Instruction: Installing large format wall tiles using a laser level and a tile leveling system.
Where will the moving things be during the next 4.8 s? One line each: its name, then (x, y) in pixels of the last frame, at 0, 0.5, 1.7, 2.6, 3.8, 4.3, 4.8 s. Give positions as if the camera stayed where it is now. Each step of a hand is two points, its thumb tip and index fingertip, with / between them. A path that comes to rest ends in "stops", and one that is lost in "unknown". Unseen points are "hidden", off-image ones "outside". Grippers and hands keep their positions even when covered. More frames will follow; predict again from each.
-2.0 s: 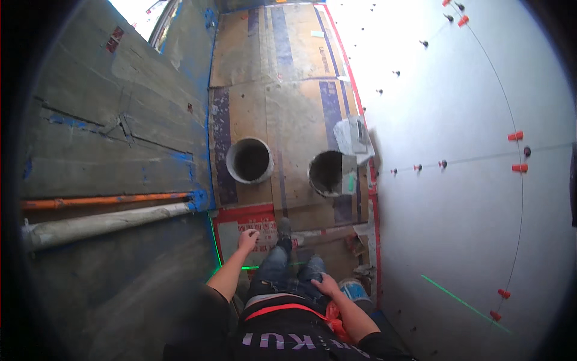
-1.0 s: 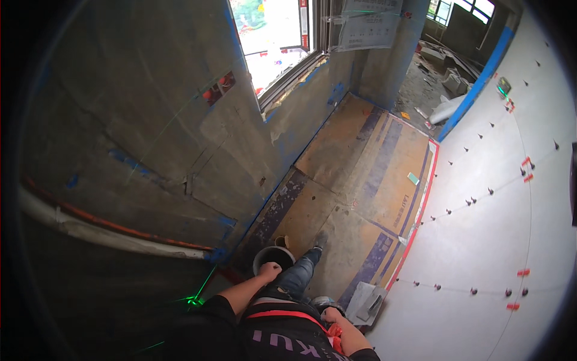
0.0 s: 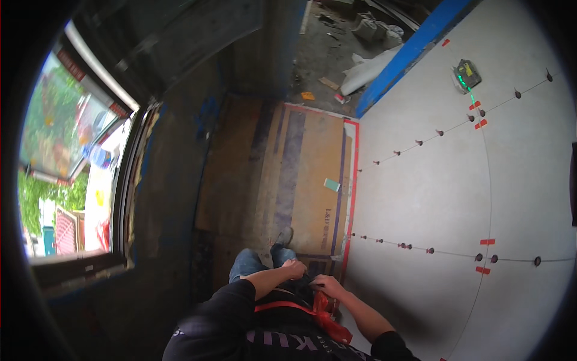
left hand: (300, 273)/(302, 272) (323, 209)/(318, 213) (365, 75)/(360, 84) (359, 23)/(357, 27) outside outside outside
right hand: (313, 287)/(310, 284) (336, 212)/(326, 202) (365, 73)/(367, 75) (363, 25)/(364, 27) outside outside outside

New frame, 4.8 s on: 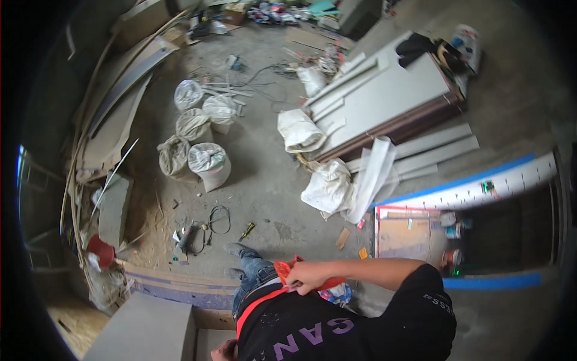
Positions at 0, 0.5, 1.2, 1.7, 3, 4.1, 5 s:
left hand: (240, 347)/(241, 341) (246, 345)/(247, 343) (254, 292)/(253, 295) (295, 339)/(289, 336) (291, 344)/(291, 343) (313, 308)/(310, 306) (371, 284)/(368, 281)
right hand: (303, 290)/(300, 285) (316, 310)/(319, 305) (324, 258)/(323, 256) (313, 275)/(304, 273) (290, 263)/(288, 263) (273, 290)/(270, 288) (324, 328)/(315, 326)

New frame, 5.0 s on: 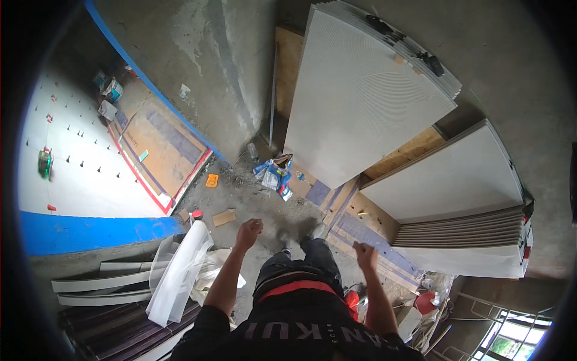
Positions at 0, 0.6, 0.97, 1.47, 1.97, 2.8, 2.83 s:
large light grey wall tile: (352, 104) (352, 104) (367, 93) (368, 100) (357, 101) (336, 132) (336, 134)
left hand: (262, 225)/(261, 226) (301, 95)/(297, 92) (320, 38)/(302, 37) (319, 35)/(307, 32) (306, 45)/(295, 40) (286, 76)/(282, 74) (286, 77)/(282, 75)
right hand: (355, 243)/(357, 248) (418, 139)/(426, 139) (412, 139)/(418, 137) (416, 137)/(422, 137) (414, 143)/(419, 144) (382, 173)/(376, 178) (381, 173)/(375, 178)

